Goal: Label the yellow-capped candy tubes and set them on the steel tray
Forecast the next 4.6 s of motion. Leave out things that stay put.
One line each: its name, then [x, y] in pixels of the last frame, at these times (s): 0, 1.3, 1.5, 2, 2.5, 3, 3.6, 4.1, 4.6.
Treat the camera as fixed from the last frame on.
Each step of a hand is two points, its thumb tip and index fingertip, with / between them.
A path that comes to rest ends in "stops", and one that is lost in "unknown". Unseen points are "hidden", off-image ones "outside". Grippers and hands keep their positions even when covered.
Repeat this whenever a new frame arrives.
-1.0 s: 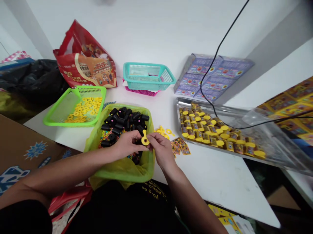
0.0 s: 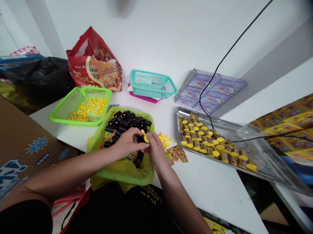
yellow flip cap: [146, 138] [140, 134] [140, 132] [146, 133] [145, 133] [147, 133] [144, 134] [143, 139] [142, 138]
left hand: [148, 143]/[143, 139] [142, 130]/[138, 136] [142, 127]/[139, 135] [146, 134]/[142, 138] [146, 135]/[142, 138] [146, 136]/[142, 138] [144, 132]/[142, 136] [144, 136]/[141, 139] [142, 133]/[139, 137]
right hand: [146, 133]/[146, 138] [144, 130]/[145, 134] [143, 130]/[142, 130] [147, 136]/[146, 129] [147, 136]/[145, 130] [148, 137]/[147, 130] [143, 138]/[142, 131] [145, 134]/[144, 134] [144, 132]/[145, 135]

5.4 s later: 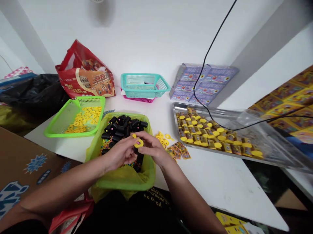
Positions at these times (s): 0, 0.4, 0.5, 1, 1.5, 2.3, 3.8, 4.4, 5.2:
black candy tube: [137, 148] [137, 147] [136, 148] [137, 147] [137, 147] [138, 157] [158, 126] stops
yellow flip cap: [138, 143] [139, 141] [138, 142] [139, 142] [140, 142] [141, 152] [159, 124] stops
left hand: [139, 137]/[139, 143] [137, 137]/[138, 140] [136, 136]/[137, 142] [137, 138]/[137, 146] [137, 139]/[135, 145] [141, 147]/[138, 150] [122, 170]/[117, 170] [126, 190]/[123, 190] [123, 164]/[127, 157]
right hand: [138, 149]/[135, 135] [140, 144]/[138, 141] [138, 145]/[137, 141] [132, 152]/[135, 141] [134, 149]/[137, 144] [135, 157]/[138, 150] [142, 157]/[139, 160] [131, 158]/[127, 157] [127, 164]/[127, 156]

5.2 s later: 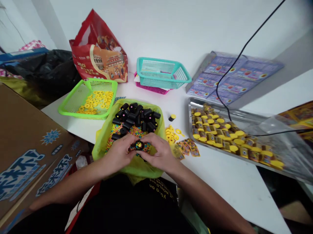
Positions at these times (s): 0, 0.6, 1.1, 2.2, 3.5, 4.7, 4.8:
black candy tube: [139, 146] [143, 141] [137, 146] [138, 147] [141, 147] [140, 149] [140, 149]
left hand: [135, 150]/[140, 144] [138, 148]/[143, 138] [139, 149]/[140, 142] [144, 151]/[142, 148] [148, 149]/[146, 142] [136, 141]/[138, 146] [139, 141]/[138, 149]
right hand: [139, 151]/[141, 143] [143, 146]/[145, 139] [170, 138]/[173, 136] [145, 140]/[145, 142] [147, 140]/[148, 143] [144, 138]/[142, 142] [142, 139]/[141, 143]

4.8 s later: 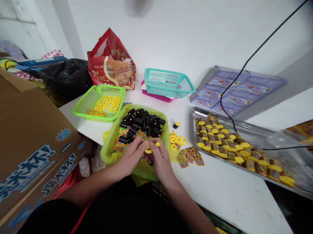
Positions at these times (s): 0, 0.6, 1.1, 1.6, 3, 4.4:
black candy tube: [147, 151] [146, 150] [147, 151] [165, 135] [184, 131] [163, 149]
yellow flip cap: [148, 148] [147, 146] [149, 148] [168, 135] [186, 129] [168, 148]
left hand: [147, 143]/[145, 151] [147, 139]/[147, 147] [149, 142]/[148, 147] [150, 145]/[149, 141] [157, 154]/[155, 157] [167, 147]/[162, 150]
right hand: [150, 141]/[148, 145] [151, 139]/[146, 142] [149, 143]/[145, 140] [170, 131]/[168, 132] [189, 137]/[187, 135] [174, 145]/[167, 142]

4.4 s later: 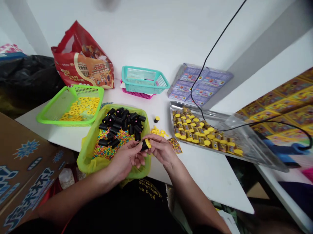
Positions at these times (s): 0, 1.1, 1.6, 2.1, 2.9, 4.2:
black candy tube: [144, 146] [142, 152] [138, 150] [140, 150] [136, 148] [133, 151]
yellow flip cap: [148, 144] [146, 154] [143, 152] [144, 152] [143, 148] [138, 149]
right hand: [150, 141]/[145, 139] [155, 156]/[144, 147] [150, 158]/[140, 147] [151, 156]/[142, 147] [147, 148]/[141, 144] [140, 147]/[139, 146]

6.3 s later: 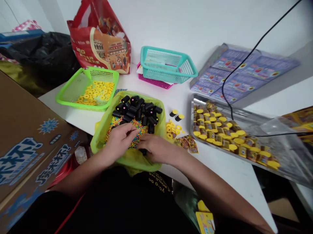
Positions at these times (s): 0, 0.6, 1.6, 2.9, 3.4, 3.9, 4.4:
black candy tube: hidden [140, 140] hidden [137, 138] [132, 137] [136, 140] [137, 142]
left hand: [138, 130]/[135, 136] [137, 159]/[130, 163] [121, 134]/[118, 141] [134, 142]/[136, 137] [125, 134]/[128, 134] [134, 144]/[141, 137] [140, 146]/[140, 141]

